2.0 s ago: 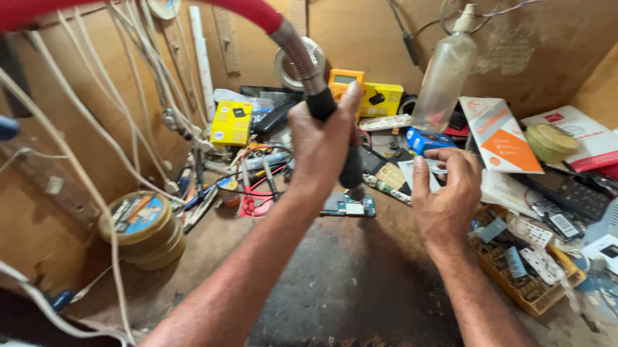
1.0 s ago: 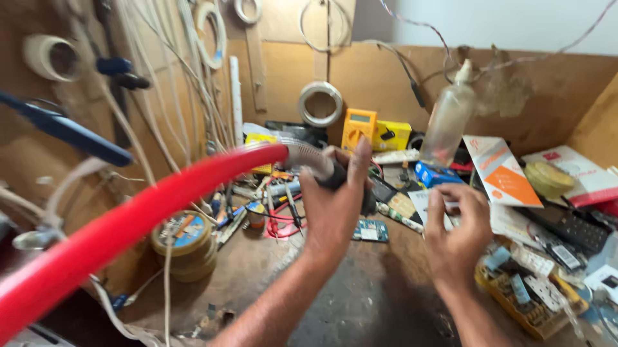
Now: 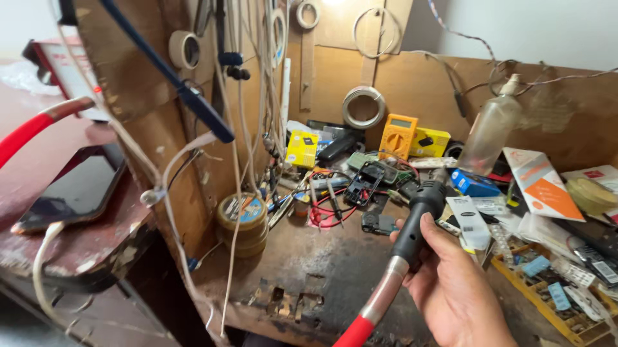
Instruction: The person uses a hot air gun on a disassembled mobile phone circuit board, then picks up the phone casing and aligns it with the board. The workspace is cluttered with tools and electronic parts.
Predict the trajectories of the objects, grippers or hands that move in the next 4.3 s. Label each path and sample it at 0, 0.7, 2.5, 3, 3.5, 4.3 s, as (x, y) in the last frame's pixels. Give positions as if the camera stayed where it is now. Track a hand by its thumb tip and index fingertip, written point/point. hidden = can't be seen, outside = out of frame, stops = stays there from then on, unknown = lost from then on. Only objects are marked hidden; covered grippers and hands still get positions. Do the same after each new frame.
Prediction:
hot air gun with red hose: (417, 224) (15, 271) hidden hidden hidden hidden
phone circuit board with screen: (383, 226) (383, 226) (383, 226) (383, 226) (383, 226) (406, 224)
left hand: (404, 326)/(380, 270) outside unknown
right hand: (430, 218)/(413, 220) outside/(163, 340) (369, 238)/(367, 237) (433, 225)/(421, 221) (459, 186)/(454, 181) (465, 189)/(467, 184)

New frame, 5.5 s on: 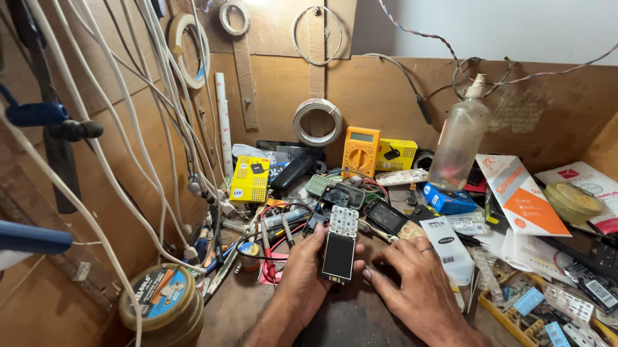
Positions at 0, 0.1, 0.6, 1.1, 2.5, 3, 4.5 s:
phone circuit board with screen: (340, 246) (342, 247) (376, 265) (377, 253) (373, 254) (375, 268) (409, 256)
left hand: (319, 227)/(345, 231) (333, 234)/(348, 233) (369, 273)/(374, 252) (353, 253)/(351, 234) (347, 254)/(342, 231) (356, 256)/(353, 236) (361, 228)/(363, 230)
right hand: (369, 276)/(379, 258) (378, 271)/(384, 255) (393, 251)/(390, 250) (399, 251)/(397, 250) (399, 252)/(404, 231) (369, 285)/(378, 248) (388, 261)/(412, 239)

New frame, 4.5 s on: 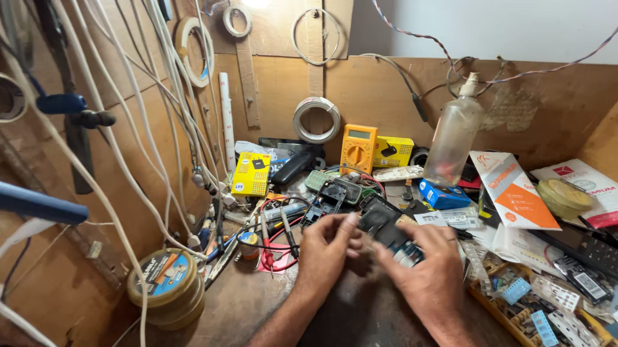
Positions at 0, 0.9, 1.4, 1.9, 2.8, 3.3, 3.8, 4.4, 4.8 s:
phone circuit board with screen: (392, 239) (467, 218) (436, 223) (372, 237) (314, 268) stops
black phone front casing with keypad: (384, 207) (390, 201) (349, 236) (337, 239) (333, 235) (327, 229) (332, 233) (338, 232) (330, 231)
worn green and white toothbrush: (391, 238) (391, 238) (391, 238) (391, 238) (391, 238) (391, 238) (391, 238) (390, 222) (393, 217)
left hand: (354, 219)/(357, 221) (374, 184)/(363, 181) (338, 200)/(355, 207) (314, 207)/(338, 197) (312, 204)/(340, 201) (313, 205)/(335, 203) (310, 203)/(329, 197) (317, 203)/(330, 197) (308, 203)/(327, 198)
right hand: (379, 249)/(402, 229) (438, 222)/(468, 217) (421, 229)/(447, 219) (380, 256)/(403, 238) (352, 259)/(365, 220) (317, 269)/(322, 223) (387, 229)/(391, 220) (398, 231)/(405, 225) (395, 221)/(395, 217)

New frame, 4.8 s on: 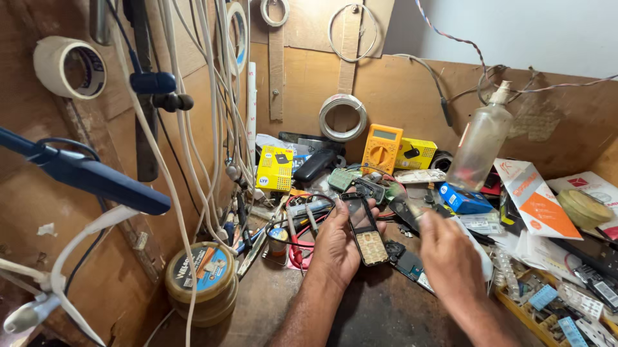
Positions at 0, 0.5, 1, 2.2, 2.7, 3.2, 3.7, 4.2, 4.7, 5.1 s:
black phone front casing with keypad: (365, 229) (360, 230) (363, 232) (362, 228) (357, 229) (359, 230) (350, 226) (362, 235) (362, 237) (367, 236)
worn green and white toothbrush: (421, 218) (367, 229) (375, 216) (380, 234) (381, 256) (395, 260) (350, 250) (377, 239) (367, 240) (409, 254)
left hand: (337, 200)/(355, 196) (332, 200)/(351, 198) (334, 202)/(353, 195) (329, 200)/(350, 196) (323, 198)/(345, 191) (324, 197)/(347, 195) (326, 201)/(347, 190) (335, 203)/(356, 192) (337, 203)/(361, 199) (339, 201)/(361, 194)
right hand: (428, 222)/(425, 219) (375, 244)/(372, 221) (380, 233)/(377, 208) (392, 255)/(388, 233) (379, 262)/(381, 246) (398, 278)/(396, 247) (357, 268)/(356, 243) (378, 253)/(376, 229) (376, 251)/(376, 230) (404, 257)/(411, 233)

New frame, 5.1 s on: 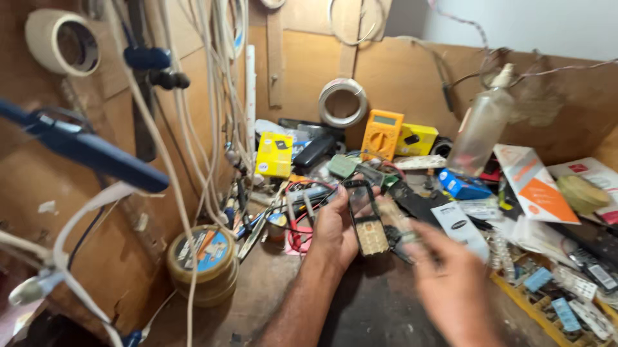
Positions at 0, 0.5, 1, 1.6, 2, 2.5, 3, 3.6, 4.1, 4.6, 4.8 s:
black phone front casing with keypad: (366, 219) (359, 214) (364, 219) (368, 223) (367, 226) (379, 219) (375, 224) stops
worn green and white toothbrush: (408, 235) (357, 235) (373, 230) (404, 232) (384, 217) (420, 207) (415, 211) stops
left hand: (339, 185)/(360, 178) (331, 186)/(350, 176) (336, 187)/(360, 185) (343, 187)/(366, 181) (354, 186)/(371, 182) (374, 203)/(372, 183) (374, 197)/(369, 189) stops
right hand: (403, 238)/(410, 214) (365, 255)/(366, 226) (379, 240)/(381, 217) (383, 231)/(383, 226) (370, 222)/(370, 198) (388, 220)/(386, 224) (385, 224)/(383, 228) stops

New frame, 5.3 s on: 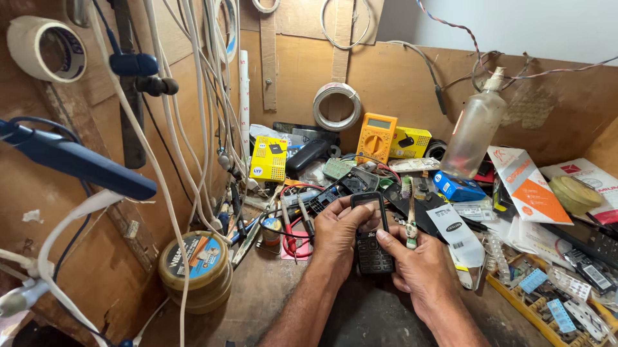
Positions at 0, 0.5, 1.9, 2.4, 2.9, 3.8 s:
black phone front casing with keypad: (372, 233) (374, 234) (368, 240) (379, 234) (372, 237) (374, 216)
worn green and white toothbrush: (410, 218) (413, 219) (405, 220) (418, 218) (411, 218) (432, 210)
left hand: (369, 205)/(363, 199) (371, 210)/(365, 199) (350, 192)/(361, 203) (372, 209)/(370, 188) (351, 194)/(363, 205) (364, 203)/(366, 213)
right hand: (382, 232)/(379, 238) (383, 233)/(381, 237) (376, 239)/(377, 240) (389, 233)/(388, 238) (389, 232)/(382, 238) (424, 218)/(407, 225)

